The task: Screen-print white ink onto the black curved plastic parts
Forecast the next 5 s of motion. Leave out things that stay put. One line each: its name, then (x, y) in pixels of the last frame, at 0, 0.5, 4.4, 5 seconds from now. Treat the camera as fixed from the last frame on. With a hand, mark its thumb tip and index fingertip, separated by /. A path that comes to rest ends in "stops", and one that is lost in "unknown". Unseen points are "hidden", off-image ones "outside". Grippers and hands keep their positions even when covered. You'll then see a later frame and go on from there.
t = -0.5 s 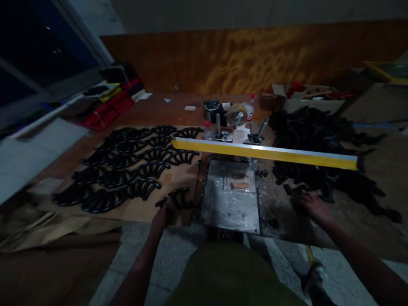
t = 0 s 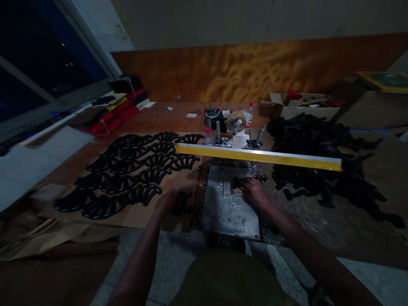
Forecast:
aluminium-framed green printing screen: (249, 158) (238, 191) (232, 201) (233, 203)
small wooden squeegee: hidden (237, 149) (236, 158) (233, 189)
left hand: (181, 182)/(183, 188) (196, 171)/(205, 175) (205, 193)/(205, 187) (205, 193)/(205, 188)
right hand: (244, 188)/(240, 184) (262, 175)/(258, 175) (238, 165)/(234, 162) (239, 189)/(233, 189)

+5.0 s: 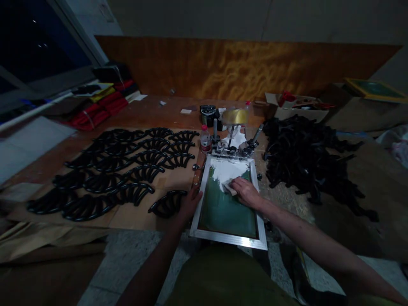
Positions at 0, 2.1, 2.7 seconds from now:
aluminium-framed green printing screen: (229, 201) (237, 153) (237, 153)
left hand: (202, 192)/(201, 186) (154, 218)/(156, 223) (168, 210)/(165, 210)
right hand: (236, 188)/(230, 188) (175, 207)/(177, 202) (177, 208)/(177, 204)

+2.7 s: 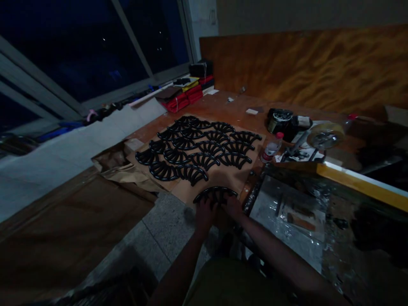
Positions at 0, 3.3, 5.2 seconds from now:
small wooden squeegee: hidden (307, 166) (319, 180)
bunch of black curved plastic parts: (215, 196) (229, 174) (229, 174)
left hand: (216, 203)/(212, 201) (235, 196)/(230, 185) unknown
right hand: (223, 206)/(223, 201) (367, 240)/(365, 230) (332, 196)/(336, 181)

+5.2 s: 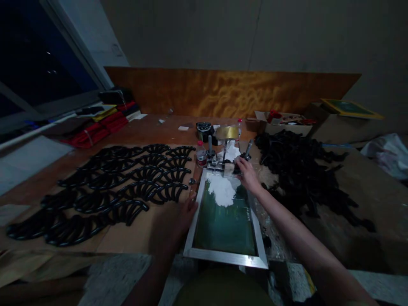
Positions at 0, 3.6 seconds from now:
right hand: (239, 175)/(238, 164) (232, 177)/(229, 174)

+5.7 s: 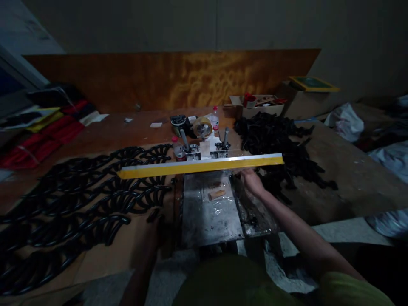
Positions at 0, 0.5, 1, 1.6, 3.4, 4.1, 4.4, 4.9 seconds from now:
aluminium-framed green printing screen: (204, 167) (204, 167) (212, 199) (209, 208) (205, 165) (215, 158) (215, 177) (215, 205)
small wooden squeegee: (205, 150) (205, 150) (205, 150) (207, 191) (206, 152) (206, 152) (206, 152) (210, 174)
black curved plastic part: (243, 174) (226, 182) hidden hidden hidden hidden hidden hidden
black curved plastic part: hidden hidden hidden hidden (253, 171) (209, 190) hidden hidden
right hand: (243, 182)/(238, 180) (230, 185)/(227, 183) (237, 174)/(234, 175) (219, 189)/(214, 189) (245, 181)/(244, 179) (214, 193)/(209, 191) unknown

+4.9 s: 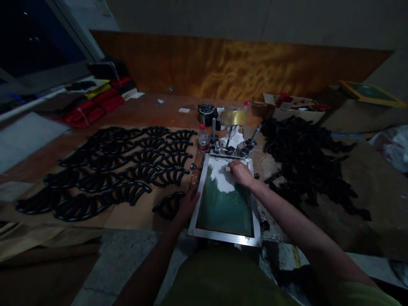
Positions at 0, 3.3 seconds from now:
small wooden squeegee: (230, 167) (230, 155)
right hand: (233, 173)/(230, 172) (251, 160)/(251, 148)

